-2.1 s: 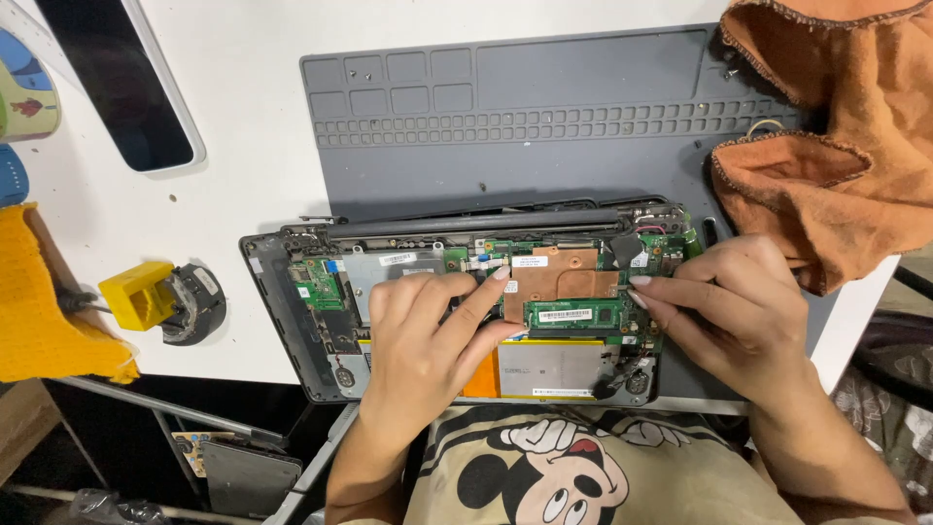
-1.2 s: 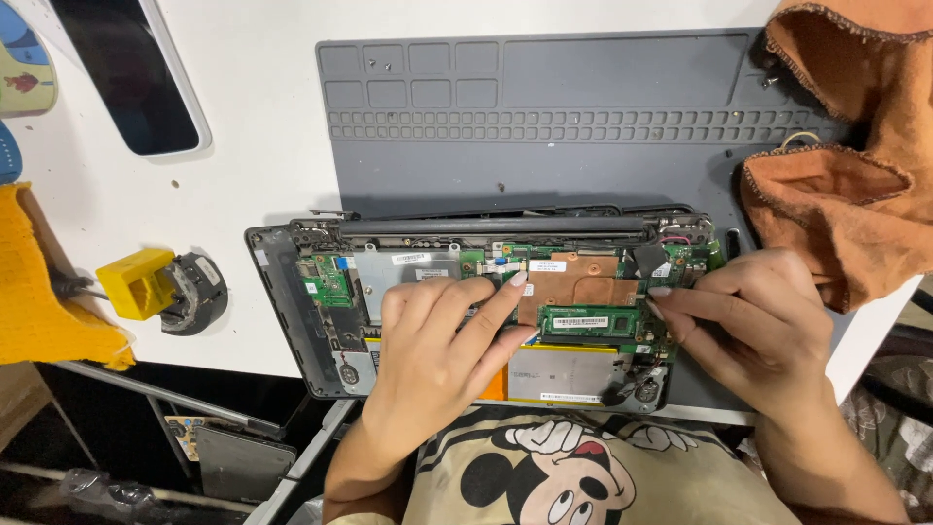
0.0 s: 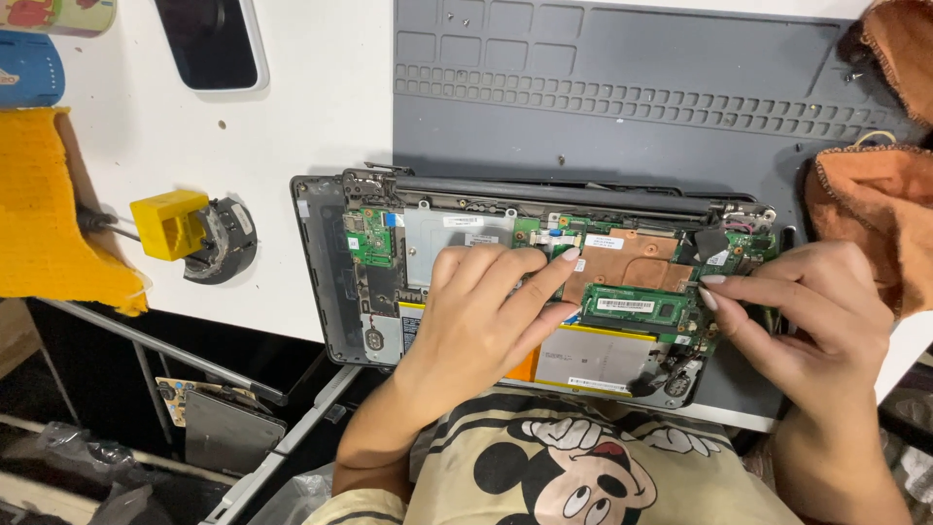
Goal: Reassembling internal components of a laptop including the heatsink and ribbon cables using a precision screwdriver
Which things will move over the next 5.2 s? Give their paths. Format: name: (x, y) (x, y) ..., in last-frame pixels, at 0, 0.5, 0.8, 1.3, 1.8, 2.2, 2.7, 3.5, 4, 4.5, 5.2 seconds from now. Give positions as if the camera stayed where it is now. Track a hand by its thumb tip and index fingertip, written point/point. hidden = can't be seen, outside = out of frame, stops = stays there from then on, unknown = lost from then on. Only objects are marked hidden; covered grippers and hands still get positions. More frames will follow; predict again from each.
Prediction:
green precision screwdriver: (761, 248) (761, 248) (761, 248) (761, 248) (761, 248) (761, 248) (761, 248) (785, 268) (883, 282) (788, 294) (769, 279)
left hand: (575, 302)/(569, 264) (571, 301)/(566, 261) (574, 302)/(566, 264) (577, 307)/(569, 268) (573, 306)/(576, 261) (542, 341)/(540, 314) (438, 183)/(440, 165) (474, 5)/(462, 6) (466, 6)/(452, 30) (577, 279)/(566, 285) (584, 298)/(587, 283)
right hand: (710, 288)/(719, 283) (710, 287)/(719, 285) (709, 290)/(718, 285) (709, 291)/(716, 286) (715, 286)/(718, 284) (795, 281)/(798, 274) (752, 302)/(799, 276) (782, 315)/(796, 306) (887, 354)/(881, 339) (792, 364)/(771, 345) (784, 341)/(757, 303)

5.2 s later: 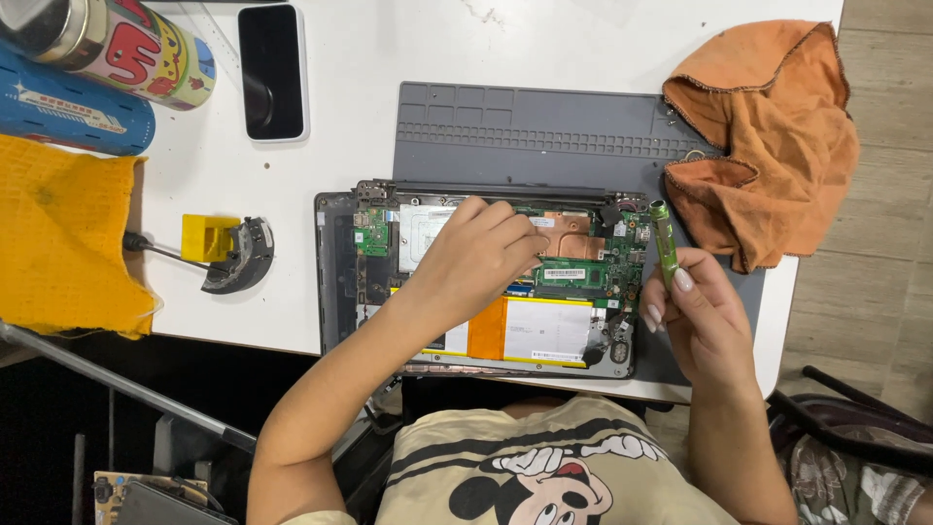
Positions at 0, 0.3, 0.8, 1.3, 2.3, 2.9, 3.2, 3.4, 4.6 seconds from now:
green precision screwdriver: (666, 248) (691, 241) (621, 250) (591, 256) (596, 254) (592, 255) (590, 256) (590, 253) (585, 245)
left hand: (539, 257)/(540, 245) (521, 263)/(520, 253) (500, 291)/(499, 287) (484, 290)/(481, 297) (487, 279)/(485, 288) (501, 274)/(493, 273) (513, 274)/(499, 258) (519, 274)/(503, 253) (518, 275)/(505, 252)
right hand: (681, 278)/(660, 260) (679, 275)/(653, 260) (580, 251)/(585, 240) (564, 252)/(572, 248) (568, 248)/(577, 248) (562, 250)/(571, 248) (557, 251)/(565, 248) (553, 249)/(560, 248) (560, 255)/(561, 234)

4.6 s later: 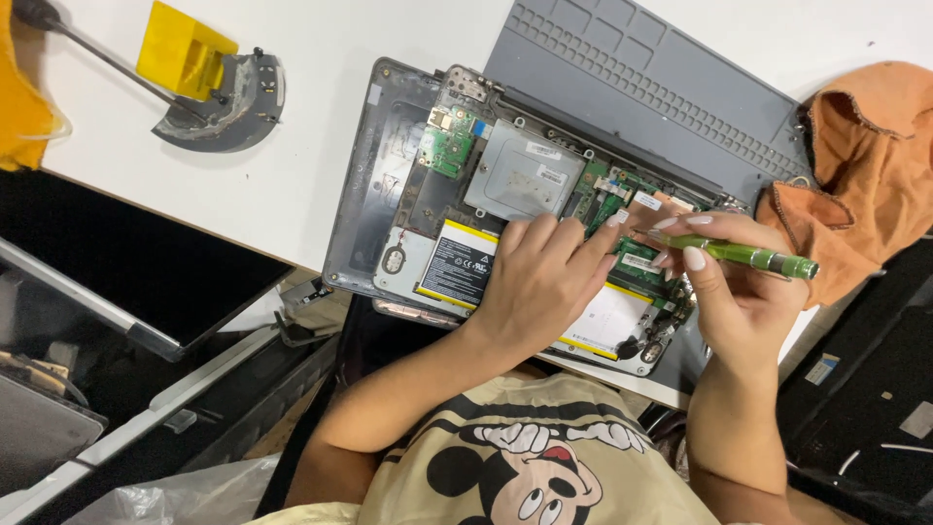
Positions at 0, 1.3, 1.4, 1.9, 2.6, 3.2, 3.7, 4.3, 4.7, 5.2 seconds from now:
green precision screwdriver: (732, 252) (727, 259) (731, 260) (741, 258) (735, 257) (712, 273) (724, 272) (714, 258) (729, 253) (718, 257)
left hand: (611, 253)/(615, 224) (604, 250)/(627, 241) (610, 249)/(627, 241) (608, 247)/(629, 238) (607, 246)/(631, 240) (628, 257)/(635, 246) (628, 253)/(634, 222) (624, 254)/(622, 225) (613, 249)/(631, 224) (604, 243)/(621, 226)
right hand: (693, 252)/(701, 229) (693, 254)/(695, 241) (695, 255)/(698, 242) (707, 254)/(711, 242) (701, 252)/(704, 239) (663, 255)/(677, 234) (669, 254)/(691, 232) (660, 240)/(701, 237) (682, 249)/(700, 229) (666, 249)/(709, 245)

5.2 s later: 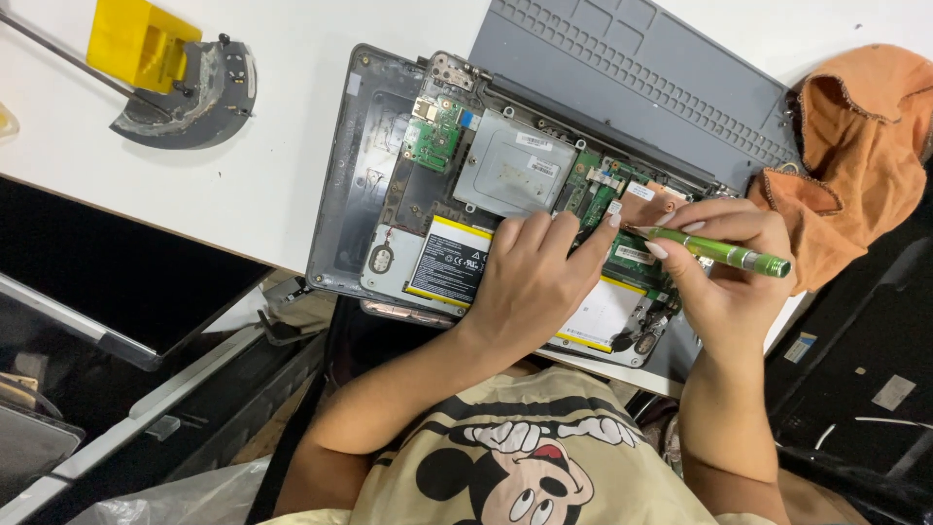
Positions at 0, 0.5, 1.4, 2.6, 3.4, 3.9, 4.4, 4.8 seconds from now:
left hand: (596, 236)/(613, 219) (589, 233)/(609, 219) (587, 237)/(602, 225) stops
right hand: (660, 242)/(703, 237) (650, 242)/(699, 235) (671, 248)/(686, 222) (672, 243)/(697, 218) (660, 248)/(688, 229) (674, 252)/(680, 223) (664, 255)/(679, 232) (659, 245)/(677, 236)

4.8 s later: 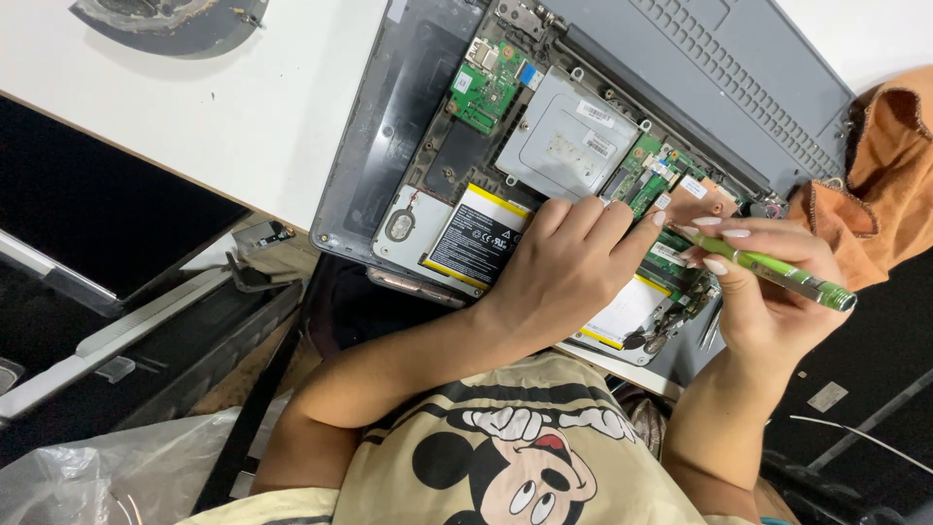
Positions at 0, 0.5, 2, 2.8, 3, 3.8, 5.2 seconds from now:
green precision screwdriver: (767, 267) (768, 261) (774, 261) (776, 263) (780, 265) (772, 265) (791, 260)
left hand: (644, 231)/(654, 219) (646, 229)/(653, 222) (644, 228)/(669, 213) (646, 225)/(671, 210) (651, 226)/(667, 214) (651, 226)/(666, 213) (638, 225)/(677, 200)
right hand: (713, 249)/(734, 242) (720, 250)/(732, 229) (739, 255)/(753, 241) (724, 243)/(735, 241) (726, 252)/(723, 235) (723, 240)/(728, 238) (767, 257)/(789, 248)

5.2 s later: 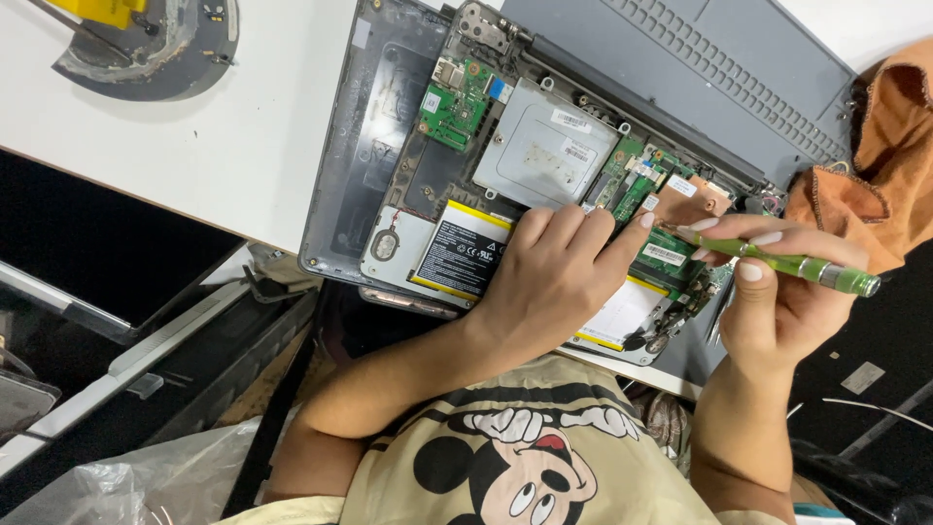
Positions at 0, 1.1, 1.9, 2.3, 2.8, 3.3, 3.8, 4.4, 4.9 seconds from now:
green precision screwdriver: (778, 261) (752, 280) (748, 270) (921, 367) (786, 362) (795, 365) (697, 351) (719, 340) (748, 320)
left hand: (619, 232)/(657, 205) (625, 232)/(647, 215) (635, 234)/(643, 224) (641, 245)/(663, 229) (632, 256)/(659, 243) (637, 292)/(675, 293) (731, 401)/(738, 397) (725, 356)/(727, 352) (739, 293)/(745, 292)
right hand: (753, 258)/(777, 248) (690, 259)/(719, 257) (700, 243)/(727, 243) (931, 353)/(918, 355) (747, 337)/(760, 335) (764, 334)/(765, 339) (650, 368)/(645, 357) (681, 357)/(650, 337) (713, 339)/(685, 307)

